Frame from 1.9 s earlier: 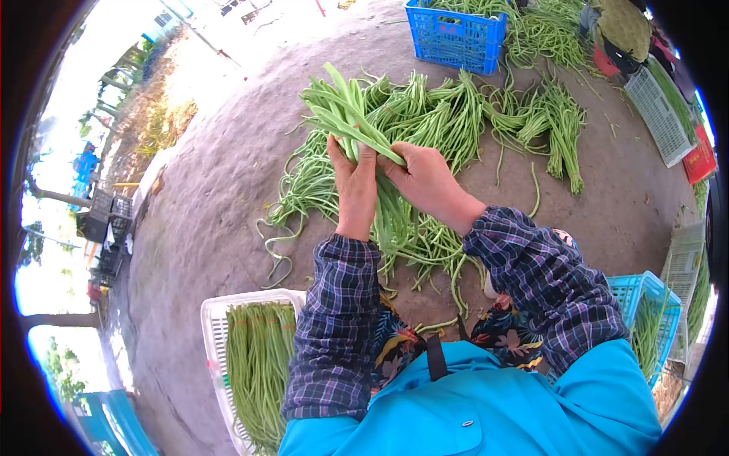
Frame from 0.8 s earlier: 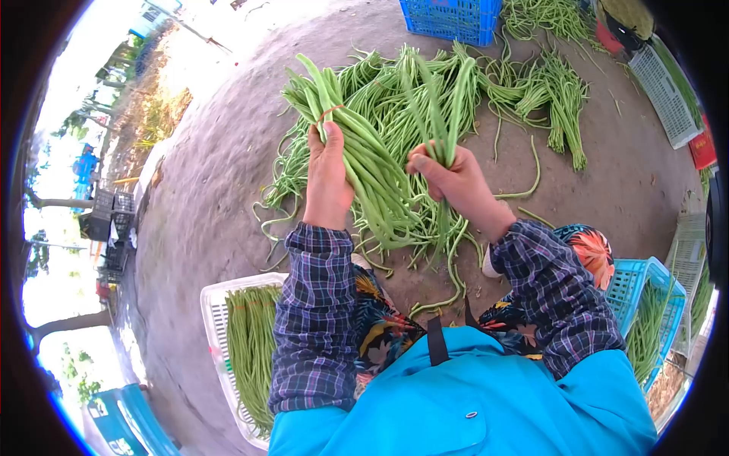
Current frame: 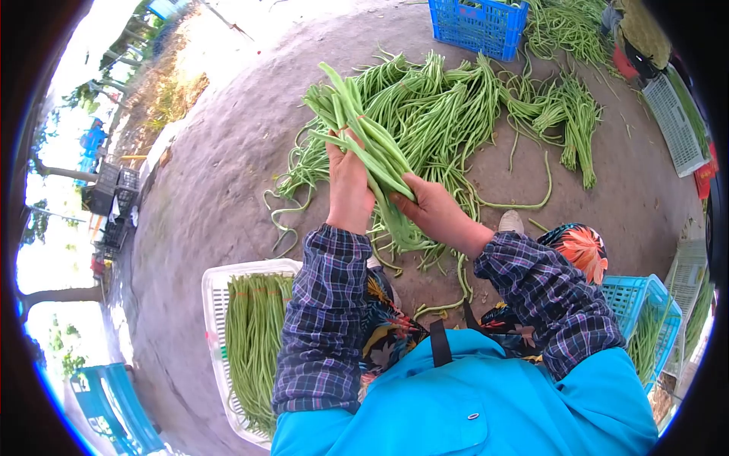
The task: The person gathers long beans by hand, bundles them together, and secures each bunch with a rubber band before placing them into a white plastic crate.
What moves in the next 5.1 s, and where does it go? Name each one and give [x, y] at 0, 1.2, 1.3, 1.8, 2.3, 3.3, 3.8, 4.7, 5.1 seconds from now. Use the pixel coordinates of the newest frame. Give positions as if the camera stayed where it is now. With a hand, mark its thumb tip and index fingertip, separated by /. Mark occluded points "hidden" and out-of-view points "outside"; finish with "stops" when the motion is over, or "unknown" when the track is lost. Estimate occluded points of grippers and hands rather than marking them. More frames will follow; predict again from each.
rubber-banded bundle of long beans: [367, 154] [380, 129] [380, 126] [372, 137] [339, 148] [335, 149] [321, 158] [333, 152] [318, 158]
loose handful of long beans: [393, 180] [440, 136] [439, 138] [417, 152] [470, 217] [386, 132] [480, 207] [400, 186] [475, 199]
left hand: [352, 129]/[353, 120] [372, 129]/[367, 94] [407, 138]/[374, 96] [366, 124]/[345, 97] [269, 121]/[287, 98] [314, 119]/[313, 101] [266, 134]/[283, 118] [309, 121]/[298, 111] [263, 138]/[282, 116]
right hand: [393, 199]/[398, 194] [406, 158]/[405, 140] [404, 156]/[402, 140] [398, 164]/[393, 151] [451, 222]/[445, 225] [368, 147]/[365, 138] [487, 176]/[476, 188] [391, 201]/[397, 198] [477, 169]/[467, 176]

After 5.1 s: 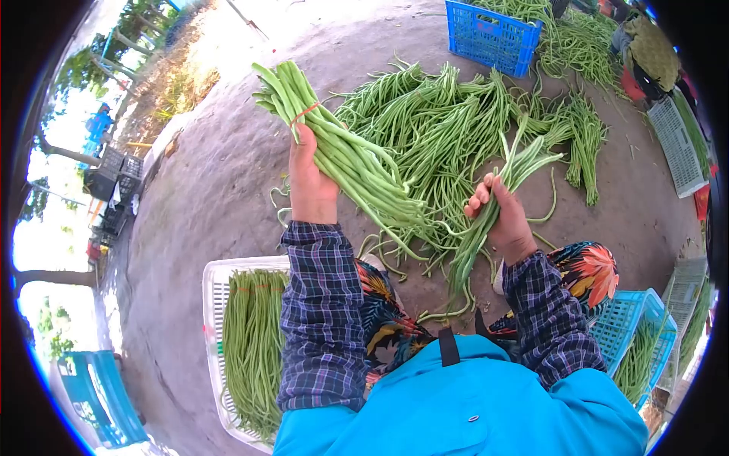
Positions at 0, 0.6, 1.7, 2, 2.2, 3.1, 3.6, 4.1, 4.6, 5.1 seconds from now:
rubber-banded bundle of long beans: [344, 154] [350, 149] [397, 127] [384, 129] [358, 140] [373, 149] [388, 132] [395, 139] [341, 156] [359, 159]
loose handful of long beans: [492, 205] [498, 115] [439, 92] [422, 122] [462, 154] [551, 118] [463, 119] [430, 128] [519, 137] [564, 130]
left hand: [292, 128]/[311, 109] [289, 127]/[329, 99] [403, 127]/[382, 95] [376, 107]/[361, 92] [325, 114]/[318, 104] [318, 116]/[335, 92] [359, 108]/[372, 94] [387, 110]/[387, 99] [272, 133]/[279, 119] [296, 128]/[310, 108]
right hand: [496, 177]/[485, 183] [474, 105]/[472, 113] [417, 112]/[419, 112] [406, 135]/[402, 132] [448, 162]/[450, 168] [539, 99]/[536, 103] [436, 140]/[435, 132] [414, 140]/[419, 147] [511, 123]/[505, 133] [579, 92]/[571, 96]

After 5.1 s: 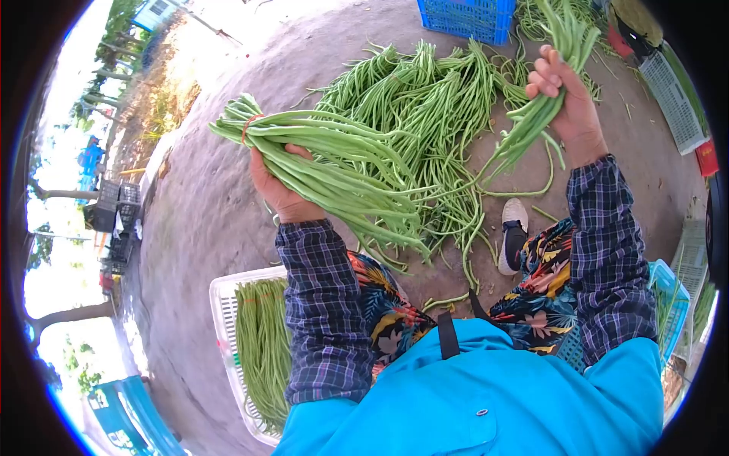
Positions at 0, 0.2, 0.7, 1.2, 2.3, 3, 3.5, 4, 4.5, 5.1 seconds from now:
rubber-banded bundle of long beans: [325, 165] [335, 164] [350, 149] [335, 136] [314, 180] [327, 161] [293, 181] [299, 177] [322, 146] [334, 140]
loose handful of long beans: [547, 100] [530, 100] [409, 130] [405, 110] [490, 136] [444, 110] [394, 167] [410, 151] [403, 152] [394, 119]
left hand: [254, 147]/[265, 123] [260, 140]/[267, 116] [291, 112]/[308, 90] [300, 112]/[318, 95] [227, 162]/[247, 117] [251, 138]/[272, 101] [235, 145]/[248, 105] [236, 148]/[254, 105] [272, 119]/[309, 100] [290, 113]/[321, 100]
right hand: [560, 55]/[551, 60] [528, 63]/[526, 77] [392, 168]/[388, 155] [382, 134]/[369, 138] [476, 142]/[471, 141] [415, 136]/[415, 126] [379, 219]/[380, 201] [388, 190]/[393, 180] [389, 196]/[374, 184] [373, 147]/[375, 146]

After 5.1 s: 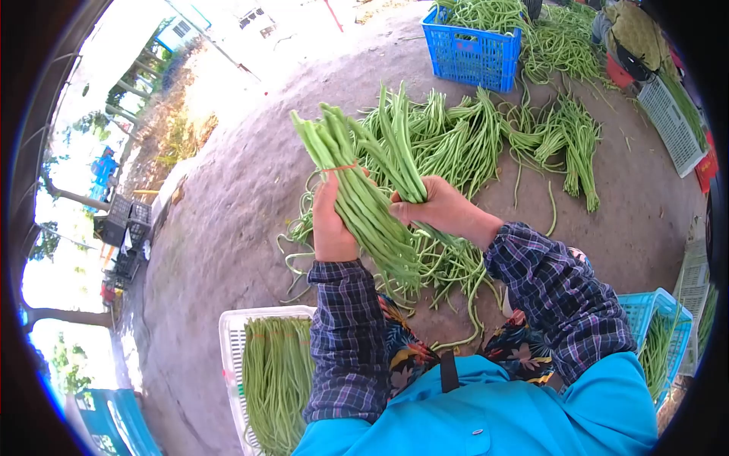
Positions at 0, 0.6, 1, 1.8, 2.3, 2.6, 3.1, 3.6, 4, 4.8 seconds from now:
rubber-banded bundle of long beans: [359, 199] [311, 251] [332, 253] [383, 198] [360, 206] [375, 191] [359, 203] [341, 223] [348, 231] [385, 211]
loose handful of long beans: [410, 185] [541, 173] [459, 188] [418, 199] [429, 187] [413, 187] [415, 207] [486, 218] [539, 180] [432, 191]
left hand: [323, 173]/[349, 162] [254, 234]/[266, 203] [275, 229]/[282, 204] [360, 173]/[373, 155] [315, 174]/[350, 151] [340, 162]/[377, 161] [314, 173]/[344, 161] [268, 199]/[294, 175] [281, 195]/[307, 172] [333, 167]/[370, 161]
right hand: [392, 208]/[393, 207] [580, 116]/[569, 115] [431, 217]/[434, 210] [399, 239]/[405, 222] [408, 209]/[407, 201] [392, 205]/[389, 208] [397, 226]/[398, 232] [473, 220]/[470, 222] [549, 139]/[540, 140] [420, 222]/[415, 217]

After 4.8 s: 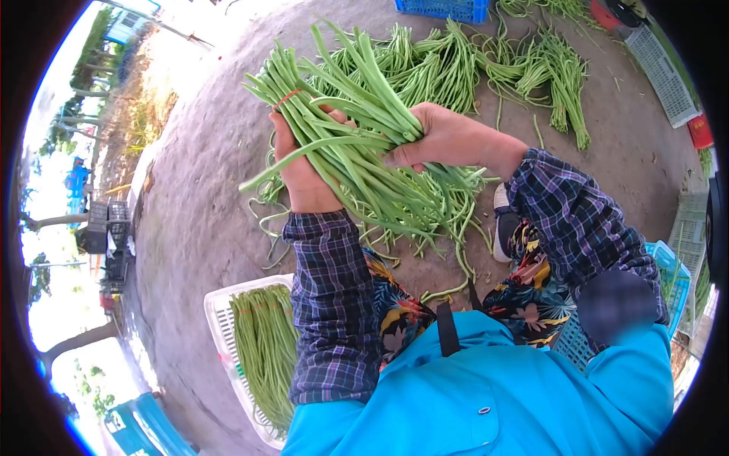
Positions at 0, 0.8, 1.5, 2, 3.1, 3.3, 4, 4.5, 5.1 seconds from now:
rubber-banded bundle of long beans: [342, 157] [330, 161] [322, 179] [339, 157] [354, 158] [361, 155] [375, 152] [365, 164] [294, 171]
loose handful of long beans: [399, 125] [429, 191] [536, 117] [429, 131] [451, 116] [413, 140] [417, 121] [411, 134] [550, 126]
left hand: [270, 115]/[315, 99] [256, 134]/[289, 115] [235, 168]/[247, 152] [271, 124]/[281, 115] [279, 130]/[298, 114] [290, 125]/[308, 110] [355, 122]/[357, 104] [353, 137]/[340, 109] [220, 163]/[234, 148]
right hand: [388, 166]/[381, 160] [440, 231]/[433, 226] [534, 99]/[522, 93] [407, 164]/[408, 145] [429, 132]/[425, 125] [407, 172]/[398, 160] [406, 156]/[403, 156] [397, 169]/[404, 179] [565, 84]/[538, 76]

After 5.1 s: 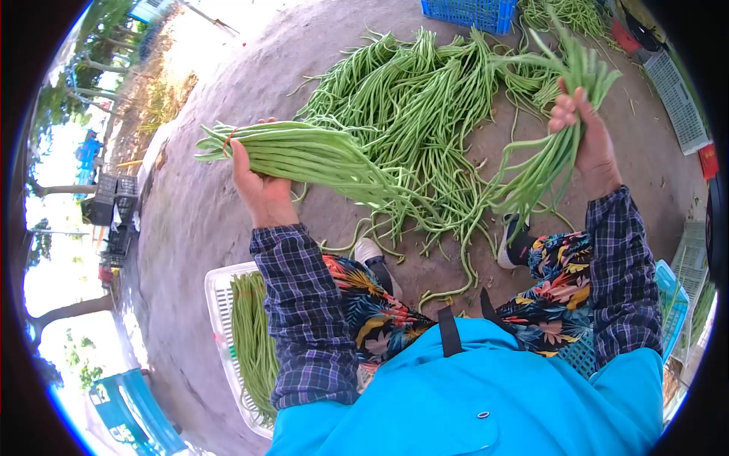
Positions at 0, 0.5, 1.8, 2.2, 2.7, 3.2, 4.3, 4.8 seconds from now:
rubber-banded bundle of long beans: [305, 156] [312, 157] [373, 141] [368, 144] [341, 157] [280, 191] [298, 181] [299, 132]
loose handful of long beans: [564, 135] [604, 135] [450, 129] [448, 151] [503, 163] [659, 177] [558, 170] [525, 185]
left hand: [233, 140]/[248, 127] [225, 153]/[235, 139] [316, 103]/[339, 89] [336, 102]/[358, 96] [243, 152]/[260, 136] [208, 187]/[221, 176] [222, 159]/[231, 156] [279, 112]/[284, 111]
right hand: [581, 93]/[556, 84] [647, 110]/[642, 109] [431, 153]/[423, 145] [437, 170]/[430, 171] [498, 198]/[489, 189] [689, 152]/[682, 142] [552, 180]/[557, 177] [528, 175]/[531, 156]

